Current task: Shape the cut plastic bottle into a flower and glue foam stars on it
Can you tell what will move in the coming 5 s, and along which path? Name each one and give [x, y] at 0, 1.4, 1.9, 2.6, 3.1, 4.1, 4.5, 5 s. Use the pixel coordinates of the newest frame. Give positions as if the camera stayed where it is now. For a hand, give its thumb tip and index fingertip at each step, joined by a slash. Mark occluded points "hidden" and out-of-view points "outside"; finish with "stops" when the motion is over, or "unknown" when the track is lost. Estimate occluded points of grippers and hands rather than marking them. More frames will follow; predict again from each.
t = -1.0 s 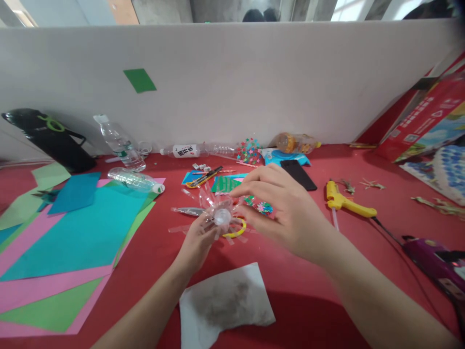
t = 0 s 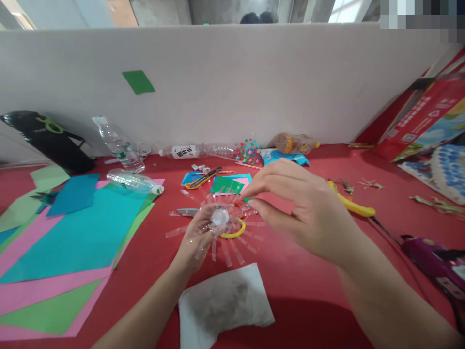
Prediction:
left hand: [227, 224]/[222, 207] [221, 222]/[210, 205] [222, 223]/[216, 205] [221, 230]/[224, 210] stops
right hand: [254, 199]/[247, 206] [238, 207]/[237, 215] [232, 206]/[235, 215] [232, 214]/[235, 221] [226, 224]/[224, 229] [235, 218]/[237, 212] [238, 219]/[242, 215] [251, 206]/[256, 214]

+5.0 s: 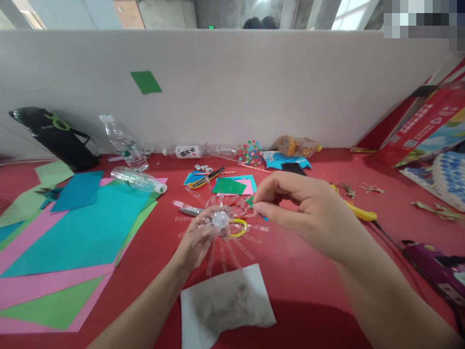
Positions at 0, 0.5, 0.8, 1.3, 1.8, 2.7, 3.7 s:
clear plastic bottle top cut into strips: [220, 221] [218, 220] [215, 218] [212, 217] [213, 218] [217, 219] [228, 226]
right hand: [257, 206]/[262, 213] [237, 226]/[227, 228] [231, 229]/[231, 238] [239, 212]/[241, 218] [236, 213]/[236, 220] [239, 212]/[241, 220] [227, 233]/[228, 216]

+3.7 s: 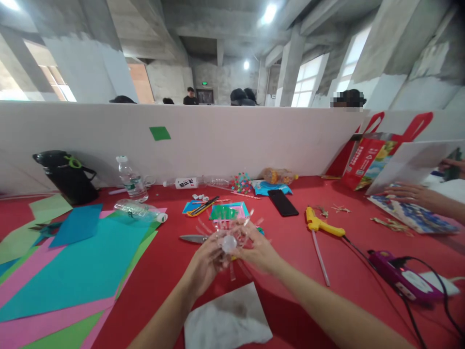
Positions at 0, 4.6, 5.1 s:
clear plastic bottle top cut into strips: [229, 244] [230, 239] [228, 255]
left hand: [227, 240]/[230, 236] [233, 244]/[231, 229] [228, 262]/[231, 250]
right hand: [229, 250]/[229, 237] [263, 209]/[258, 201] [262, 247]/[254, 249]

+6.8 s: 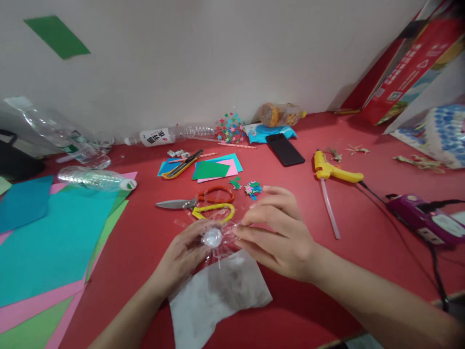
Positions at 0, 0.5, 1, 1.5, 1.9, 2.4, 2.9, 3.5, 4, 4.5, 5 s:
right hand: [240, 235]/[239, 237] [239, 240]/[237, 240] [244, 238]/[244, 233] [241, 242]/[239, 234] [238, 238]/[236, 228] [239, 237]/[234, 234] [245, 232]/[237, 243] [238, 242]/[233, 234] [250, 228]/[242, 228] [251, 228]/[244, 228] [247, 236]/[235, 231]

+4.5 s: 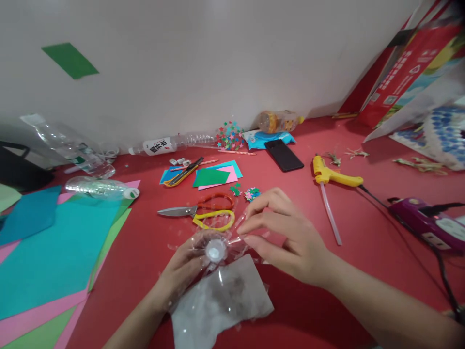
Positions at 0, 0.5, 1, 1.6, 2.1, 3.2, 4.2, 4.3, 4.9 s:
clear plastic bottle top cut into strips: [216, 251] [210, 246] [209, 242] [211, 247] [210, 251] [214, 257] [214, 254] [214, 255] [212, 248]
left hand: [210, 255]/[218, 236] [213, 252]/[213, 230] [207, 247]/[211, 228] [208, 252]/[220, 234] [206, 253]/[217, 235] [216, 262]/[225, 245] [213, 259]/[221, 240] [213, 260]/[222, 241] [219, 252]/[218, 237]
right hand: [248, 236]/[241, 236] [245, 244]/[234, 239] [252, 237]/[236, 237] [243, 241]/[231, 232] [242, 247]/[232, 238] [241, 250]/[243, 261] [242, 259]/[241, 257] stops

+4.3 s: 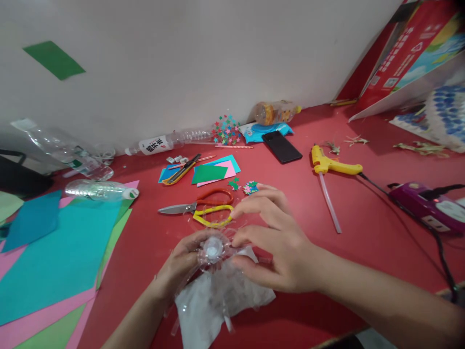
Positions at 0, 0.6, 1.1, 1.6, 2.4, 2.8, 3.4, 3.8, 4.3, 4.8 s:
clear plastic bottle top cut into strips: [213, 249] [210, 243] stops
left hand: [212, 254]/[221, 235] [217, 246]/[217, 231] [215, 248]/[217, 226] [215, 245]/[217, 226] [213, 247]/[214, 225] stops
right hand: [238, 250]/[239, 249] [238, 250]/[239, 247] [235, 246]/[231, 239] [235, 240]/[234, 244] [238, 245]/[230, 239] [237, 241]/[231, 241] [237, 238]/[237, 243] [233, 248]/[231, 243] [240, 247]/[232, 244] [237, 246]/[231, 248]

